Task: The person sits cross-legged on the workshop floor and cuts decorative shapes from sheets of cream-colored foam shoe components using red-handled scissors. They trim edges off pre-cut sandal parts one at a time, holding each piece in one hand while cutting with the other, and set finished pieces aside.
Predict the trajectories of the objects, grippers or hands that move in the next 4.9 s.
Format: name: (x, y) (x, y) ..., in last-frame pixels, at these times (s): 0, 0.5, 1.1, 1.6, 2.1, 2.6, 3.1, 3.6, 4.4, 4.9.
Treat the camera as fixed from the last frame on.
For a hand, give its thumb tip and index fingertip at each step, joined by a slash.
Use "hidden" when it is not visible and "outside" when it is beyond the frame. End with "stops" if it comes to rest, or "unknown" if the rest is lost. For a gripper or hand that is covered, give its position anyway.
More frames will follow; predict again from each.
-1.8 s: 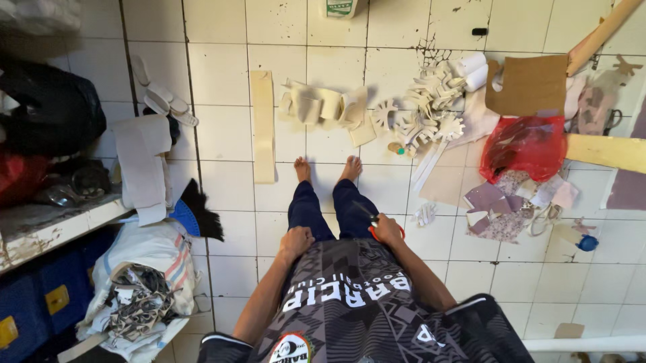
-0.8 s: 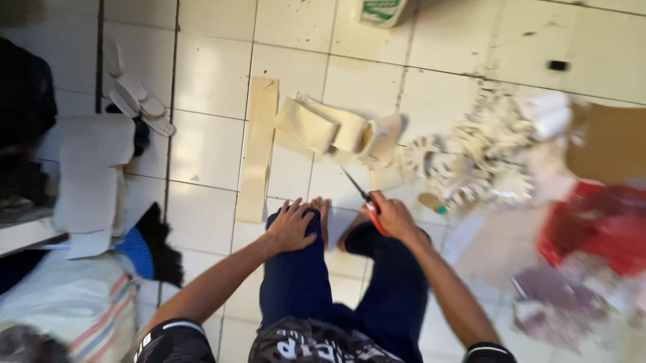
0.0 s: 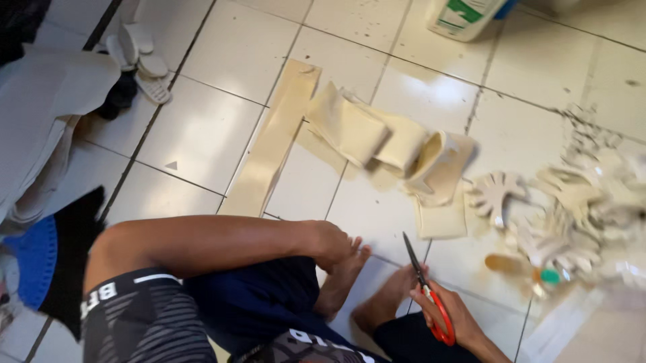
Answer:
red-handled scissors: (427, 290) (498, 283) (444, 252) (436, 237) (432, 232) (437, 228) (446, 228) (448, 245) (434, 275) (439, 267)
folded cream foam sheet: (363, 131) (363, 131) (363, 131) (363, 131) (376, 113) (369, 107) (361, 110) stops
foam strip with white sandal shapes: (440, 171) (440, 171) (440, 171) (440, 171) (440, 171) (440, 171) (533, 122) (441, 175) (435, 194) (435, 181)
left hand: (333, 264)/(334, 256) (387, 242)/(386, 237) (394, 181)/(391, 180) (389, 177)/(390, 174) (383, 140)/(384, 110) (428, 146)/(442, 127) (545, 77)/(557, 56) (412, 211)/(407, 206) (410, 249)/(413, 236) (316, 135)/(295, 109)
right hand: (415, 293)/(417, 296) (478, 273)/(490, 275) (427, 232)/(448, 238) (420, 226)/(437, 231) (417, 224)/(435, 227) (425, 212)/(441, 220) (436, 212)/(448, 221) (453, 222)/(448, 219) (423, 261)/(420, 253) (438, 251)/(441, 251)

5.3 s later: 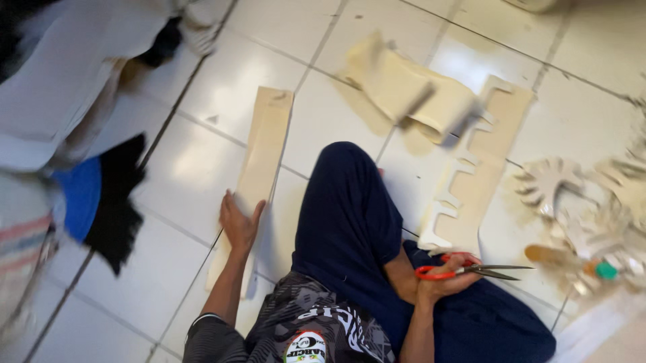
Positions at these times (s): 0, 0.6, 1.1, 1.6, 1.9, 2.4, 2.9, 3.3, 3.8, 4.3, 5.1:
red-handled scissors: (466, 269) (337, 236) (290, 216) (295, 221) (298, 217) (332, 213) (441, 265) (430, 250) (447, 263) (428, 278) (441, 248)
flat plain beige foam strip: (256, 182) (201, 196) (222, 188) (218, 149) (140, 134) outside hidden hidden hidden hidden hidden
folded cream foam sheet: (411, 91) (411, 91) (411, 91) (411, 91) (411, 91) (411, 91) (411, 91) (403, 87) (392, 73) stops
foam strip with white sandal shapes: (474, 169) (474, 169) (474, 169) (474, 169) (474, 169) (474, 169) (474, 169) (474, 169) (473, 163) (484, 168) (465, 180)
left hand: (266, 196)/(224, 182) (193, 189)/(185, 178) (248, 222)/(253, 232) (186, 152)/(159, 134) unknown
right hand: (465, 253)/(470, 254) (336, 245)/(325, 238) (281, 218)/(279, 219) (284, 223)/(285, 223) (287, 218)/(286, 218) (328, 217)/(323, 216) (439, 254)/(432, 252) (426, 241)/(420, 238) (462, 272)/(436, 246) (440, 285)/(414, 269) (446, 251)/(417, 247)

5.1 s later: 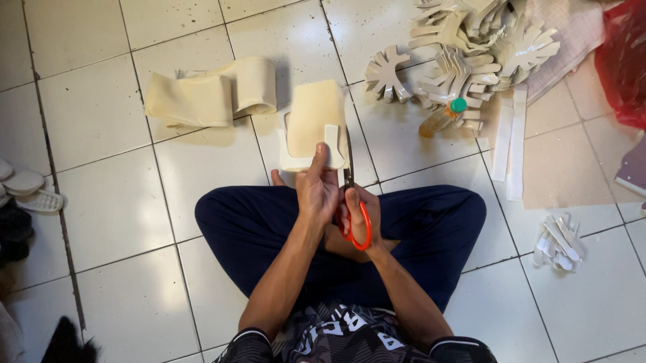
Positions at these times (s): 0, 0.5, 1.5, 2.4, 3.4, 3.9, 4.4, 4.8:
red-handled scissors: (350, 188) (347, 192) (364, 195) (372, 157) (380, 160) (353, 209) (335, 213) (346, 193)
foam strip with white sandal shapes: (314, 127) (307, 134) (318, 139) (317, 128) (332, 154) (290, 127) (266, 119) (279, 145)
left hand: (316, 149)/(318, 139) (312, 152)/(310, 139) (312, 156)/(325, 147) (315, 157)/(316, 148) (314, 168)/(324, 161) (278, 132)/(277, 127) (293, 146)/(285, 138) (309, 175)/(302, 160)
right hand: (351, 187)/(339, 202) (347, 200)/(333, 200) (367, 199)/(350, 196) (361, 160)/(351, 151) (346, 168)/(356, 152) (347, 208)/(340, 207) (335, 217)/(322, 221) (351, 190)/(334, 202)

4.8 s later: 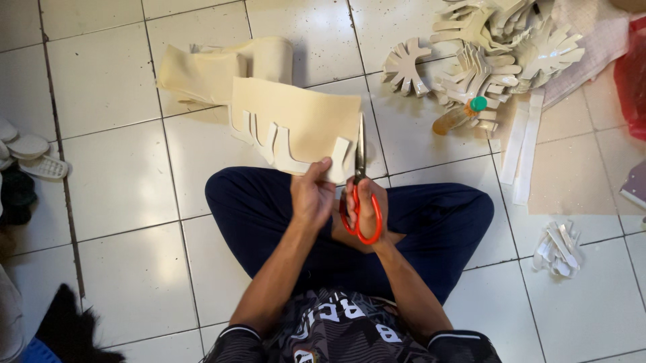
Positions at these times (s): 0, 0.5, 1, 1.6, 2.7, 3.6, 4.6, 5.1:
red-handled scissors: (359, 180) (355, 195) (354, 200) (356, 201) (353, 211) (343, 199) (348, 209) (345, 209)
foam strip with white sandal shapes: (297, 127) (307, 137) (314, 163) (313, 166) (318, 206) (290, 167) (307, 178) (299, 179)
left hand: (324, 160)/(317, 145) (309, 171)/(308, 143) (321, 190)/(318, 162) (308, 166)/(307, 150) (286, 166)/(296, 157) (292, 172)/(279, 144) (301, 170)/(282, 141) (290, 159)/(268, 137)
right hand: (366, 178)/(346, 189) (353, 201)/(345, 208) (350, 204)/(344, 212) (358, 201)/(348, 219) (350, 218)/(347, 228) (337, 206)/(334, 211) (345, 213)/(333, 209) (342, 219)/(334, 205)

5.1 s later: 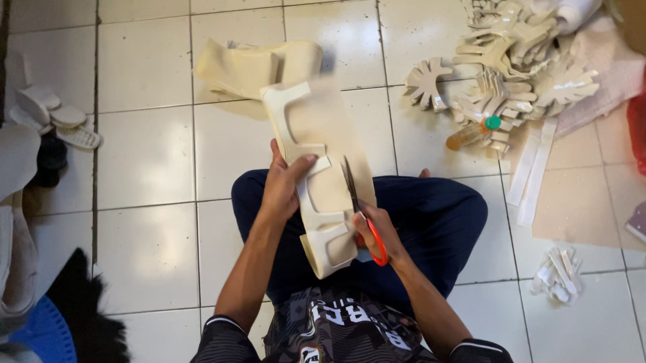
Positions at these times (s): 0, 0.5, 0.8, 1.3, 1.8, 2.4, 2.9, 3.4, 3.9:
red-handled scissors: (357, 209) (358, 212) (362, 207) (387, 212) (626, 329) (458, 247) (462, 242) (460, 237) (455, 242)
folded cream foam sheet: (258, 67) (258, 67) (258, 67) (258, 67) (258, 67) (258, 67) (261, 70) (213, 128) (191, 184)
foam strip with white sandal shapes: (317, 176) (324, 198) (336, 208) (353, 227) (529, 278) (433, 227) stops
narrow cream foam offcut: hidden hidden hidden hidden (364, 196) (360, 247) (362, 259) (362, 259) (373, 277)
left hand: (312, 156)/(293, 134) (318, 167)/(308, 142) (334, 186)/(336, 174) (363, 212)/(364, 192) (397, 255)/(394, 244) (348, 258)/(359, 250) (294, 109)/(296, 93) (241, 164)/(243, 132) (381, 252)/(383, 239)
right hand: (354, 217)/(347, 205) (356, 220)/(345, 217) (357, 211)/(352, 215) (365, 226)/(367, 212) (615, 304)/(605, 301) (443, 236)/(470, 239) (443, 228)/(469, 230) (443, 226)/(469, 227) (440, 230)/(466, 232)

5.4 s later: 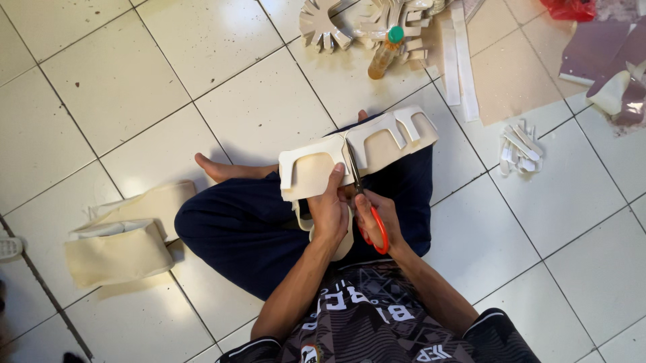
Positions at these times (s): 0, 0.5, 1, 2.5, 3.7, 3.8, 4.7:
red-handled scissors: (359, 192) (356, 187) (342, 195) (341, 192) (357, 183) (367, 184) (393, 213)
foam strip with white sandal shapes: (358, 149) (378, 141) (382, 131) (382, 131) (382, 131) (382, 131) (370, 139)
foam piece with one white sandal shape: hidden (305, 169) (262, 149) (292, 161) (296, 164) (261, 128) (265, 107)
left hand: (337, 168)/(333, 159) (328, 175)/(322, 164) (281, 150)/(275, 139) (316, 176)/(315, 170) (275, 149)/(268, 137) (234, 120)/(218, 108) (356, 146)/(347, 135)
right hand: (359, 194)/(355, 211) (354, 192)/(353, 207) (339, 198)/(333, 207) (342, 193)/(333, 205) (359, 185)/(345, 194) (363, 187)/(353, 190) (389, 214)/(383, 221)

